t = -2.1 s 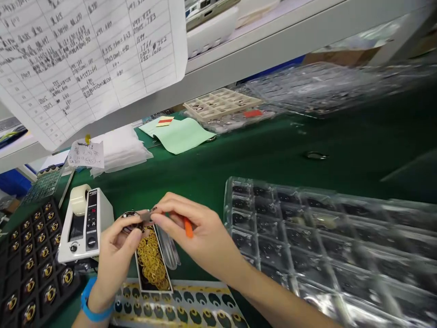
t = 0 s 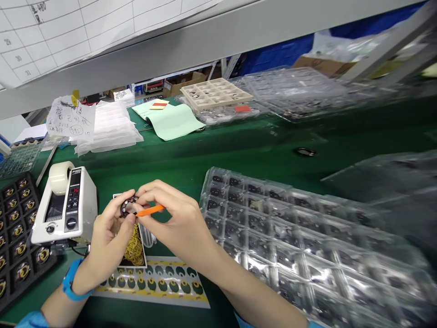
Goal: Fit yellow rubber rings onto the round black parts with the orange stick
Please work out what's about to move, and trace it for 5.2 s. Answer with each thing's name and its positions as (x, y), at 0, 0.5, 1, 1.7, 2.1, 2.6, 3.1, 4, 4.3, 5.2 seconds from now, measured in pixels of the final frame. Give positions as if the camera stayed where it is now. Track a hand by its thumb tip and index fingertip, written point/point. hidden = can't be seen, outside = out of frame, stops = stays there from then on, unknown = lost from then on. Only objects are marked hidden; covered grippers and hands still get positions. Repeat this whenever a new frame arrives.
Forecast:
orange stick: (150, 210) (143, 199) (150, 215) (155, 238) (152, 240) (149, 235) (160, 234) (159, 198) (155, 218) (194, 193)
round black part: (130, 207) (123, 203) (127, 206) (123, 216) (123, 218) (122, 210) (119, 220) (119, 200) (127, 219) (157, 186)
left hand: (134, 213)/(136, 192) (129, 202)/(128, 192) (125, 209)/(129, 209) (124, 215)/(127, 202) (124, 219)/(129, 206) (122, 211)/(120, 205) (130, 221)/(123, 221) (123, 202)/(128, 203) (121, 219)/(135, 209) (69, 254)/(69, 267)
right hand: (142, 205)/(140, 211) (134, 200)/(132, 198) (133, 205)/(132, 207) (135, 211)/(125, 214) (135, 218)/(124, 217) (130, 211)/(130, 210) (132, 217)/(137, 228) (132, 195)/(147, 212) (123, 217)/(140, 228) (166, 197)/(165, 194)

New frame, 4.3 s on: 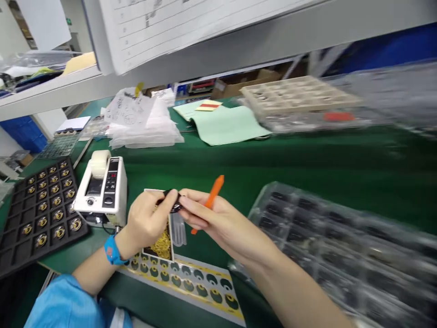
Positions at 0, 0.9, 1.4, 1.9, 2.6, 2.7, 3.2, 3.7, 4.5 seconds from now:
orange stick: (208, 203) (262, 187) (203, 188) (198, 193) (197, 197) (201, 196) (199, 198) (188, 200) (184, 206)
round black part: (172, 201) (211, 176) (169, 199) (168, 201) (170, 205) (172, 205) (169, 206) (166, 204) (161, 220)
left hand: (163, 202)/(180, 195) (106, 223)/(104, 234) (167, 199)/(155, 217) (169, 198)/(158, 215) (169, 200)/(157, 217) (169, 200)/(157, 218) (168, 204)/(158, 221) (160, 201)/(153, 214) (182, 241)/(181, 218)
right hand: (175, 195)/(184, 213) (224, 185)/(217, 187) (193, 193)/(186, 205) (189, 191)/(190, 209) (185, 196)/(192, 211) (188, 197)/(194, 211) (188, 198)/(193, 214) (179, 198)/(181, 214) (171, 220)/(159, 219)

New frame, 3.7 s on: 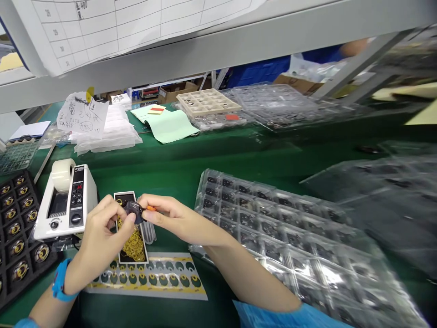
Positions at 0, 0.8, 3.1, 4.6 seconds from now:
orange stick: (150, 209) (147, 216) hidden (168, 220)
round black part: (134, 212) (130, 232) (173, 169) (173, 169)
left hand: (127, 212)/(122, 228) (151, 253)/(146, 230) unknown
right hand: (142, 210)/(147, 222) (137, 236)/(128, 232) unknown

